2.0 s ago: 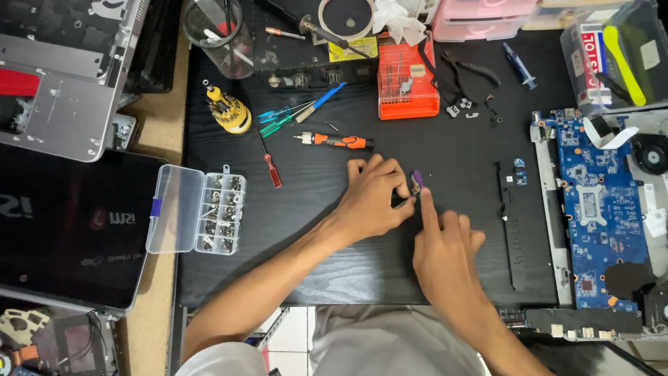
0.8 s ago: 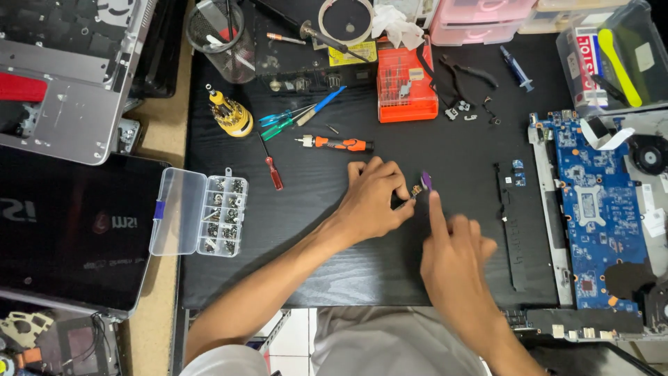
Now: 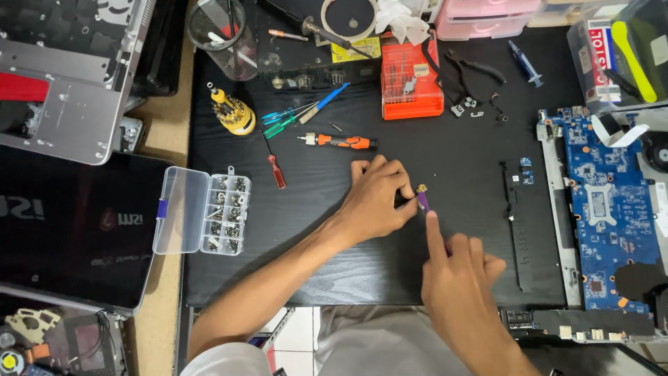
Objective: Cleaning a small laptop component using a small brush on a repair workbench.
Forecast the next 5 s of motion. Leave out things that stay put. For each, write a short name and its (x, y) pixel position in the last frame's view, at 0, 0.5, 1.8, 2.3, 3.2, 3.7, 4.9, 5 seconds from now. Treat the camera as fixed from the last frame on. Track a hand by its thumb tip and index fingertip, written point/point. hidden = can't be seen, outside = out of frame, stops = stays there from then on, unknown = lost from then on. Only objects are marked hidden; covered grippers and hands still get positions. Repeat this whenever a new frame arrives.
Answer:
purple toothbrush: (425, 205) (430, 176) (424, 184) (426, 201) (429, 203) (426, 206) (420, 189) (426, 189)
left hand: (418, 202)/(402, 207) (418, 203)/(403, 207) (411, 195)/(413, 197) (410, 192)/(409, 196) (410, 194)/(411, 200) (413, 197)/(416, 197) (414, 194)/(412, 199) (414, 195)/(411, 201)
right hand: (437, 265)/(431, 218) (436, 230)/(436, 189) (438, 242)/(432, 198) (438, 260)/(432, 217) (445, 260)/(435, 221) (445, 262)/(434, 224) (433, 243)/(423, 203) (439, 245)/(431, 204)

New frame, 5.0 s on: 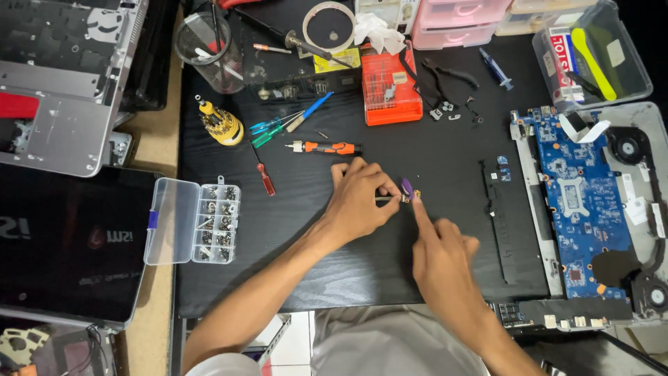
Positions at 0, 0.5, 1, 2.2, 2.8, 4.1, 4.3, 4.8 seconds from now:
purple toothbrush: (409, 190) (410, 202) (411, 189) (413, 190) (411, 197) (416, 176) (413, 196) (415, 191)
right hand: (425, 243)/(415, 204) (428, 256)/(417, 216) (425, 244)/(420, 203) (426, 247)/(421, 206) (421, 253)/(417, 212) (427, 225)/(421, 188) (430, 245)/(420, 208) (432, 243)/(422, 202)

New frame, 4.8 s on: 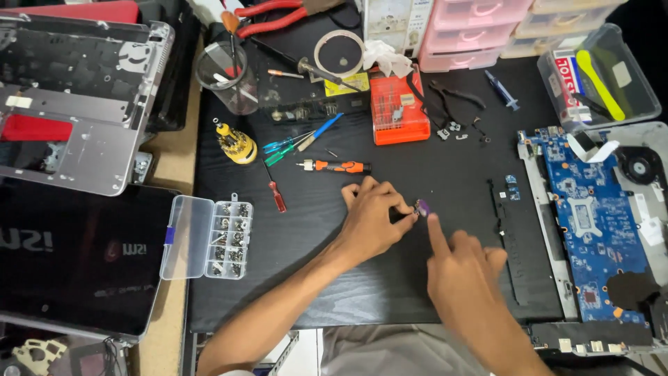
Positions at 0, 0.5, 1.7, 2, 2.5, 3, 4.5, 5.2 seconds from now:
purple toothbrush: (424, 209) (434, 191) (427, 217) (443, 212) (439, 214) (433, 220) (427, 223) (441, 216)
right hand: (441, 262)/(430, 221) (446, 243)/(439, 204) (450, 259)/(437, 231) (458, 250)/(448, 224) (458, 250)/(446, 225) (456, 255)/(442, 228) (448, 256)/(436, 233) (458, 250)/(447, 225)

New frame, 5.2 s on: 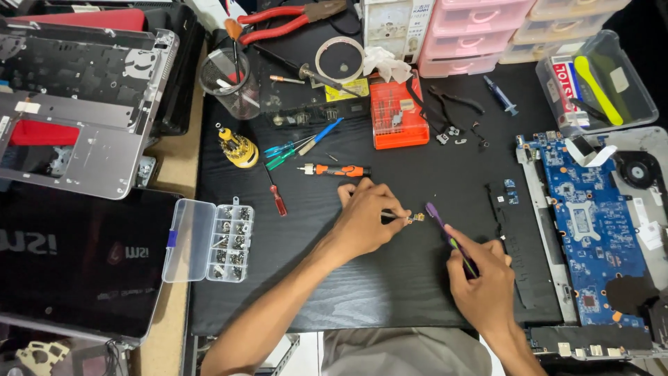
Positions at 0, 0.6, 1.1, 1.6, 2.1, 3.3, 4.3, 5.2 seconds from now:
purple toothbrush: (439, 220) (421, 234) (420, 228) (415, 221) (422, 220) (431, 232) (424, 245) (414, 238)
small circuit board with white ribbon cable: (410, 218) (405, 222) (402, 221) (403, 220) (404, 228) (396, 246) stops
left hand: (408, 221)/(408, 224) (402, 218)/(405, 220) (402, 217)/(401, 220) (402, 217)/(400, 220) (402, 230)/(395, 229) (410, 238)/(414, 217) (405, 235)/(410, 218) (406, 235)/(404, 217)
right hand: (456, 254)/(445, 230) (442, 268)/(428, 246) (442, 261)/(426, 239) (433, 257)/(420, 232) (437, 256)/(425, 230) (449, 267)/(435, 243) (455, 268)/(434, 250) (428, 285)/(420, 252)

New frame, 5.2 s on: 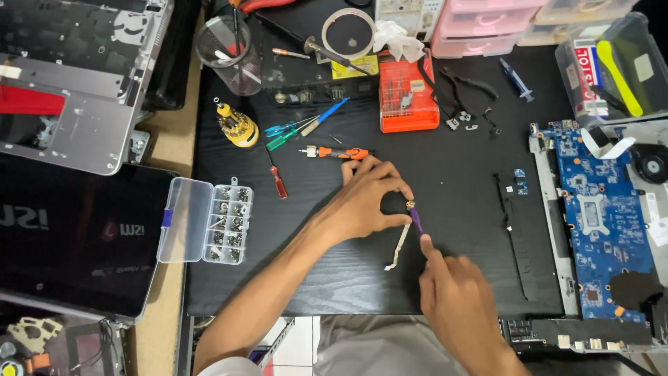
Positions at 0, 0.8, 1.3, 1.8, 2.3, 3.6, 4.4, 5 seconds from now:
purple toothbrush: (419, 226) (413, 221) (411, 204) (459, 215) (458, 212) (403, 226) (405, 222) (407, 217)
small circuit board with white ribbon cable: (402, 237) (403, 238) (404, 238) (425, 224) (425, 210) stops
left hand: (412, 223)/(410, 203) (412, 221)/(410, 209) (419, 223)/(411, 196) (415, 212)/(411, 206) (395, 208)/(395, 214) (394, 214)/(385, 220) stops
right hand: (431, 273)/(424, 240) (426, 264)/(418, 235) (425, 247)/(417, 219) (461, 247)/(466, 223) (461, 246)/(464, 224) (414, 268)/(405, 239) (405, 266)/(408, 237) (401, 259)/(408, 233)

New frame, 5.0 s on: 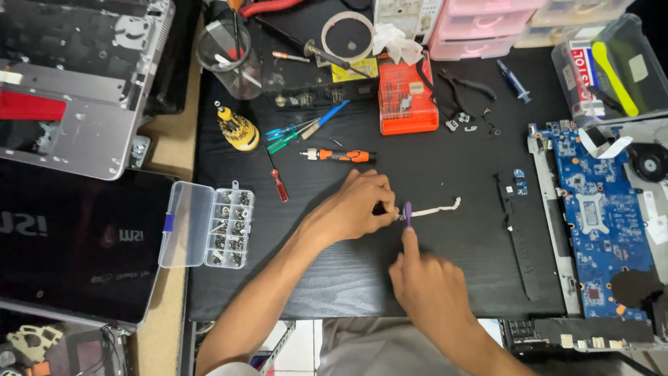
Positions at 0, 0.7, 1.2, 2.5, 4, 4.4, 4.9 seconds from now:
purple toothbrush: (408, 218) (411, 236) (437, 226) (409, 231) (407, 220) (409, 214) (413, 228)
small circuit board with white ribbon cable: (427, 211) (428, 224) (395, 199) (393, 213) (396, 213) stops
left hand: (395, 214)/(385, 222) (395, 219)/(393, 218) (385, 212)/(404, 200) (403, 220)/(400, 217) (403, 218)/(392, 222) stops
right hand: (403, 260)/(410, 234) (408, 284)/(414, 257) (433, 264)/(435, 238) (402, 275)/(410, 258) (400, 262)/(403, 239) (405, 255)/(408, 233) (409, 271)/(415, 245)

